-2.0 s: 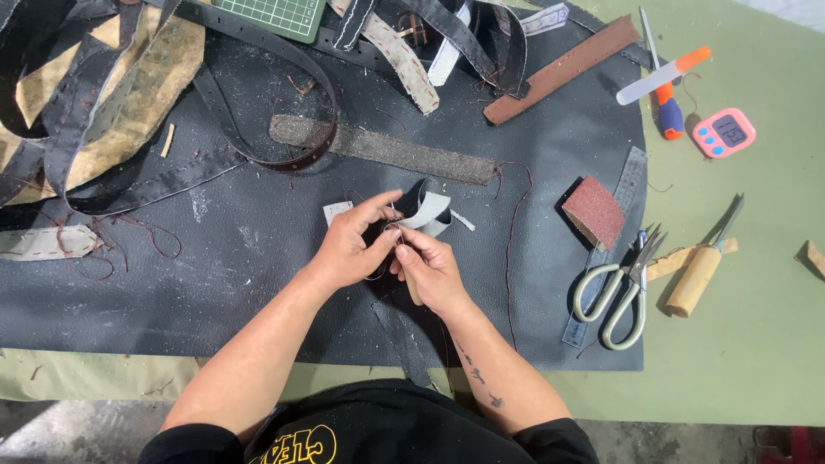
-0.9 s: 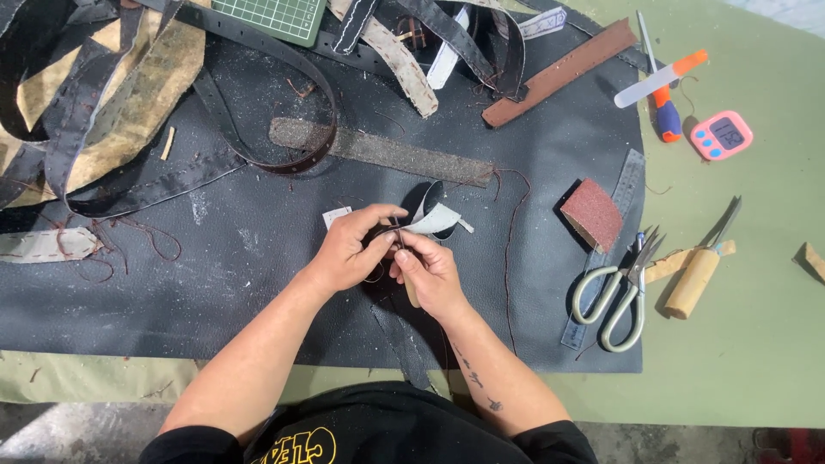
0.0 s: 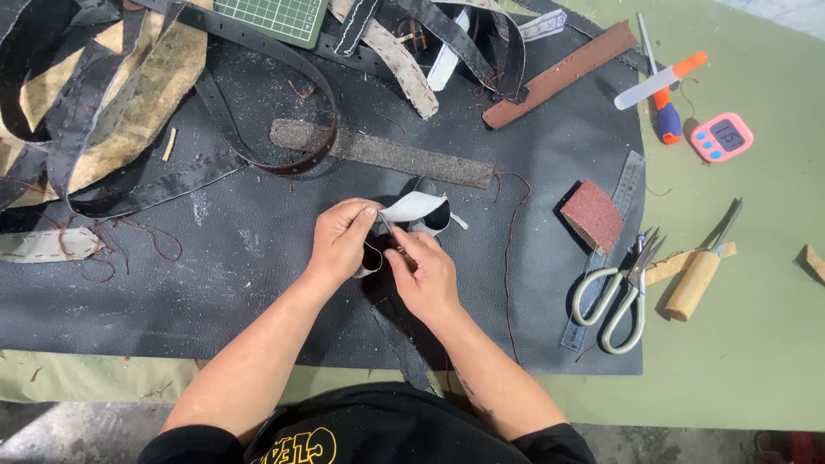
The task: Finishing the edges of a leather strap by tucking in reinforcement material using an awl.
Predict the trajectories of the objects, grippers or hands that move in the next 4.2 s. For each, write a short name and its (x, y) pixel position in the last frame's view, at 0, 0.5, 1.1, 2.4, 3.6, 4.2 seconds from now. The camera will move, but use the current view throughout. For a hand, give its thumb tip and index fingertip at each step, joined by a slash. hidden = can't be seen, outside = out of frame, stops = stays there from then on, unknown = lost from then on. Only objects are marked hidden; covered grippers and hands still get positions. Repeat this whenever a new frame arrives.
black leather strap with pale grey backing: (407, 208) (404, 206) (400, 206) (384, 182) (389, 186) (397, 208)
awl with wooden handle and brass collar: (398, 247) (401, 272) (396, 269) (409, 241) (389, 249) (420, 247)
long dark red thread: (509, 245) (509, 245) (509, 245) (491, 281) stops
left hand: (370, 206)/(384, 214) (366, 205)/(378, 214) (362, 204)/(375, 213) (350, 189)/(363, 199) (355, 192)/(365, 199) (377, 206)/(384, 214)
right hand: (389, 251)/(392, 226) (391, 255)/(382, 235) (388, 256)/(380, 239) (404, 243)/(402, 221) (385, 254)/(379, 232) (420, 235)/(435, 200)

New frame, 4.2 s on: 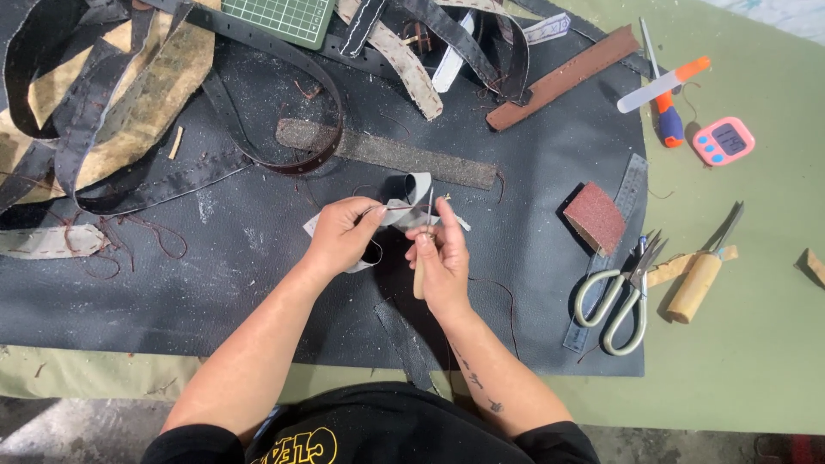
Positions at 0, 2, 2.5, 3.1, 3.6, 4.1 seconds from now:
black leather strap with pale grey backing: (402, 209) (365, 170) (350, 168) (394, 208) (382, 186) (370, 182)
awl with wooden handle and brass collar: (424, 247) hidden hidden (822, 356) (480, 229) (434, 233)
long dark red thread: (490, 282) hidden hidden (517, 334) (478, 301) (528, 277)
left hand: (383, 206)/(389, 214) (316, 171)/(331, 169) (294, 166)/(304, 160) (342, 201)/(370, 206) (343, 192)/(353, 186) (353, 188)/(349, 177)

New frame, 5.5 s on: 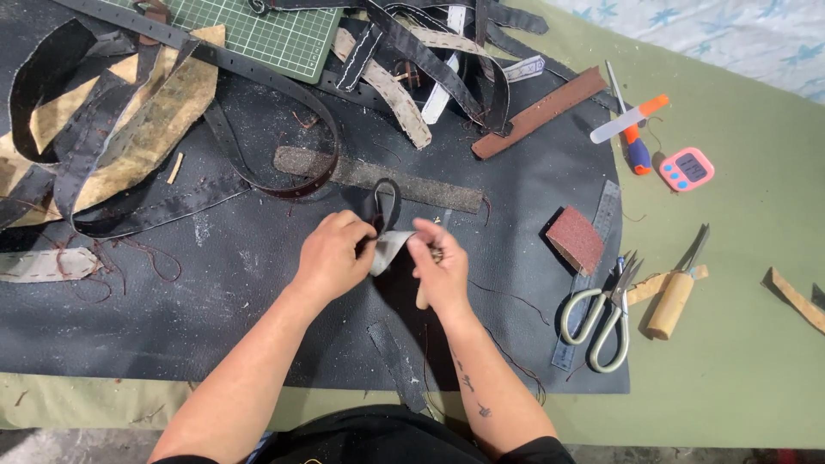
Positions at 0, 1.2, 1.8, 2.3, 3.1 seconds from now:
black leather strap with pale grey backing: (385, 238) (404, 226) (384, 221) (389, 221) (398, 272)
awl with wooden handle and brass collar: (433, 260) (491, 255) (479, 256) (433, 265) (468, 258)
long dark red thread: (518, 298) (445, 304) (408, 320) stops
left hand: (367, 245)/(374, 237) (341, 231)/(351, 213) (291, 189)/(293, 181) (395, 265)/(403, 232) (394, 293)/(386, 285)
right hand: (413, 244)/(417, 223) (503, 219)/(509, 215) (489, 220)/(490, 218) (413, 252)/(413, 241) (470, 226)/(469, 221)

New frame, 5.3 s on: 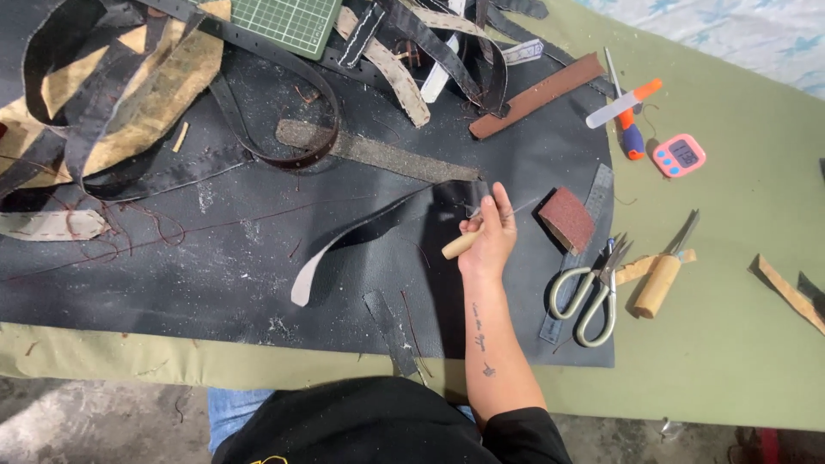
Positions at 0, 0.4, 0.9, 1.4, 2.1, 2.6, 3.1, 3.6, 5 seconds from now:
black leather strap with pale grey backing: (393, 214) (429, 200) (443, 206) (397, 196) (388, 191) (386, 194) (387, 194) (395, 197) (387, 206)
awl with wooden handle and brass collar: (476, 236) (468, 237) (480, 236) (456, 239) (399, 235) (398, 236) (397, 236) (396, 235) (410, 229)
long dark red thread: (219, 227) (197, 195) stops
left hand: (88, 203)/(95, 191) (424, 209)/(424, 190) (432, 209)/(432, 199) (380, 189)/(387, 188) (371, 176)/(381, 185) (366, 176)/(376, 193) (375, 189)/(384, 185) stops
right hand: (486, 200)/(496, 189) (470, 204)/(481, 189) (486, 208)/(488, 191) (454, 211)/(464, 194) (394, 244)/(397, 212) (395, 241)/(393, 213) (395, 242)/(393, 213) (394, 243)/(392, 213) (407, 233)/(407, 207)

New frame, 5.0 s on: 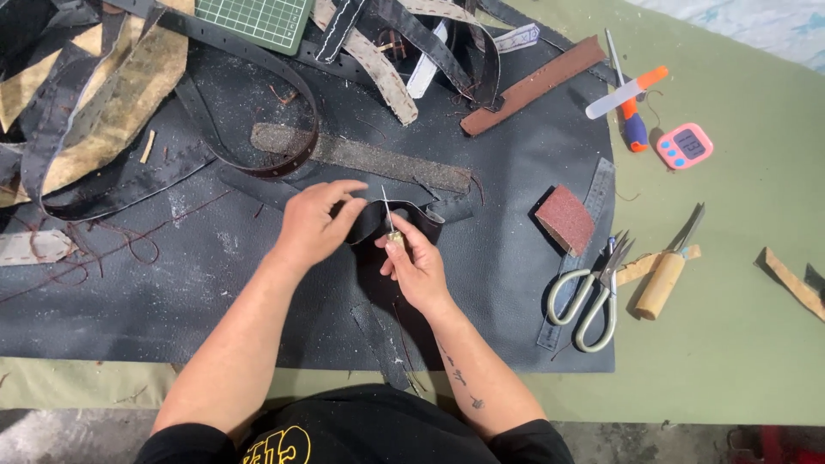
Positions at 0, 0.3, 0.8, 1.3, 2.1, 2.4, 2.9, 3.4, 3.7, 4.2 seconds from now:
long dark red thread: (161, 226) (169, 224) (319, 168) (277, 187) (152, 245) (135, 258) (126, 259) (140, 253) (139, 256) (120, 264)
left hand: (360, 199)/(365, 189) (336, 197)/(343, 195) (152, 126)/(149, 107) (369, 193)/(385, 180) (355, 192)/(362, 193) (361, 207)/(362, 196) (390, 211)/(384, 199) (375, 214)/(373, 209) (373, 209)/(376, 208) (368, 206)/(371, 203)

